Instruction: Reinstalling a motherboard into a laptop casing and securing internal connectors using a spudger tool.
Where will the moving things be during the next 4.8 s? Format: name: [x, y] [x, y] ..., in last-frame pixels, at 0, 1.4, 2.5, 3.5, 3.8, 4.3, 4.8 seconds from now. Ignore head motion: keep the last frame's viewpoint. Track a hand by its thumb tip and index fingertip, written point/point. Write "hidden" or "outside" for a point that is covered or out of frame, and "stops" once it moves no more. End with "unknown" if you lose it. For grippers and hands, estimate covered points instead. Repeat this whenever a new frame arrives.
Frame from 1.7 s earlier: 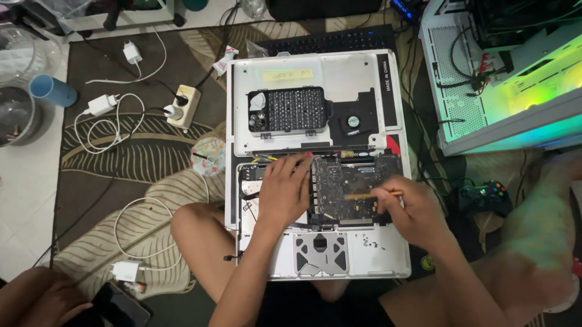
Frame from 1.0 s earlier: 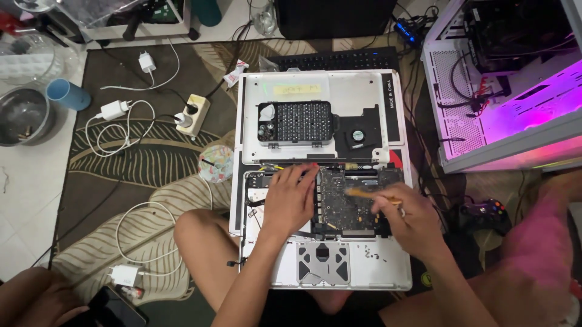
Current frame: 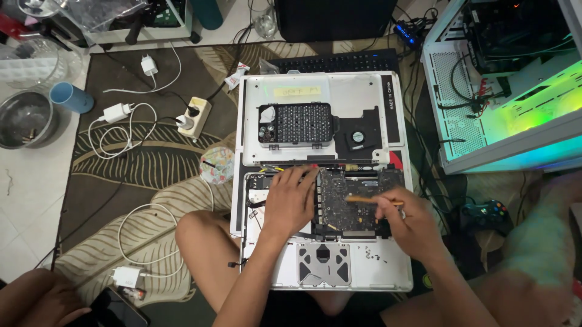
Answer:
small orange cleaning brush: [375, 201] [366, 199] [360, 201] [357, 205] [358, 208] [357, 200] [357, 201]
left hand: [313, 186]/[319, 171] [313, 186]/[319, 170] [316, 184]/[320, 169] [323, 187]/[317, 169] stops
right hand: [380, 199]/[374, 209] [371, 206]/[363, 203] [363, 212]/[353, 205] [360, 215]/[349, 209] [363, 213]/[352, 215] [360, 213]/[350, 206] [361, 213]/[351, 208]

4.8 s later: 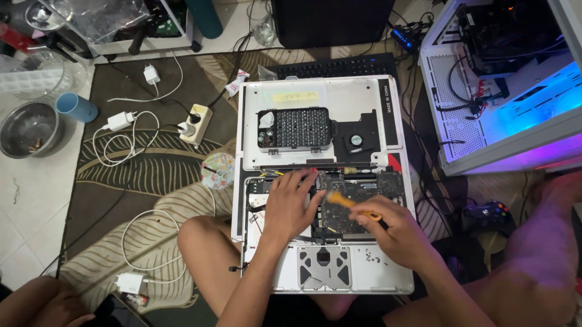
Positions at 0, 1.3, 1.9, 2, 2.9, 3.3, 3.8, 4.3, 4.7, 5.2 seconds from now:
small orange cleaning brush: [356, 206] [351, 206] [352, 207] [351, 207] [351, 208] [358, 206] [359, 212] [359, 212] [359, 227] [358, 221]
right hand: [360, 218]/[349, 213] [361, 223]/[348, 213] [361, 224]/[348, 214] [361, 226]/[348, 216] [360, 226]/[347, 216] [364, 219]/[354, 215] [365, 221]/[358, 218] [363, 222]/[357, 217] [365, 225]/[366, 235] [364, 227]/[361, 232]

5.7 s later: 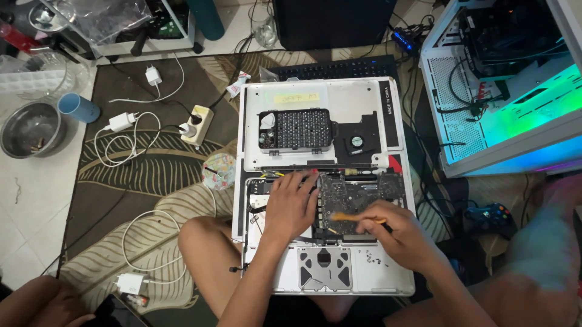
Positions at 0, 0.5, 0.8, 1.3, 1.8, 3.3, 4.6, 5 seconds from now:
small orange cleaning brush: [359, 218] [359, 215] [361, 217] [364, 215] [368, 216] [382, 216] [406, 206] [418, 193]
right hand: [365, 225]/[359, 223] [365, 224]/[358, 221] [367, 223]/[363, 225] [369, 221]/[365, 222] [373, 219]/[374, 223] [385, 206]/[389, 222] [417, 197]/[413, 205] [431, 187]/[426, 187]

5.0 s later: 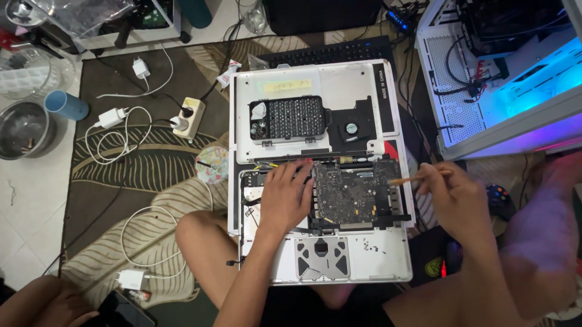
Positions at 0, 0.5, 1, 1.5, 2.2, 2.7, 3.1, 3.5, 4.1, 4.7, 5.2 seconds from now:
small orange cleaning brush: [417, 178] [426, 172] [426, 165] [421, 170] [407, 170] [399, 177] [396, 190] [396, 186] [388, 192] [375, 194] [360, 193]
right hand: [430, 171]/[425, 172] [434, 171]/[431, 174] [431, 170]/[429, 164] [435, 165]/[430, 166] [415, 176]/[409, 172] [404, 182]/[400, 179] [407, 189]/[400, 189] [400, 191]/[397, 194] [392, 191]/[392, 201] [382, 189]/[376, 192] [365, 190]/[358, 192]

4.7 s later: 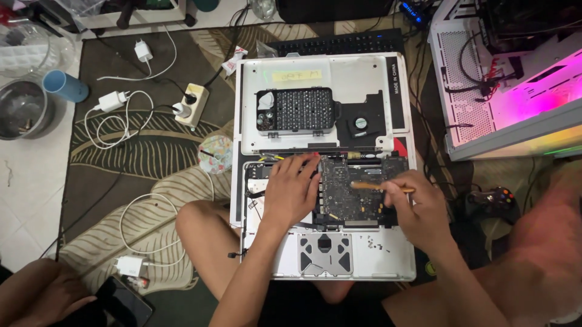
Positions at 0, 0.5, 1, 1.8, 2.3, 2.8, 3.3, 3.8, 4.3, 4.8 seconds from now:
small orange cleaning brush: [382, 187] [366, 185] [353, 175] [354, 184] [355, 191] [353, 194] [355, 188] [355, 188] [355, 187] [351, 196]
right hand: [389, 182]/[382, 185] [372, 182]/[365, 184] [363, 172]/[356, 179] [356, 192]/[352, 193] [358, 198]/[352, 198] [356, 198]/[350, 198] [359, 196]/[352, 193] [361, 196]/[352, 191] [359, 197]/[348, 190] [359, 202]/[346, 200]

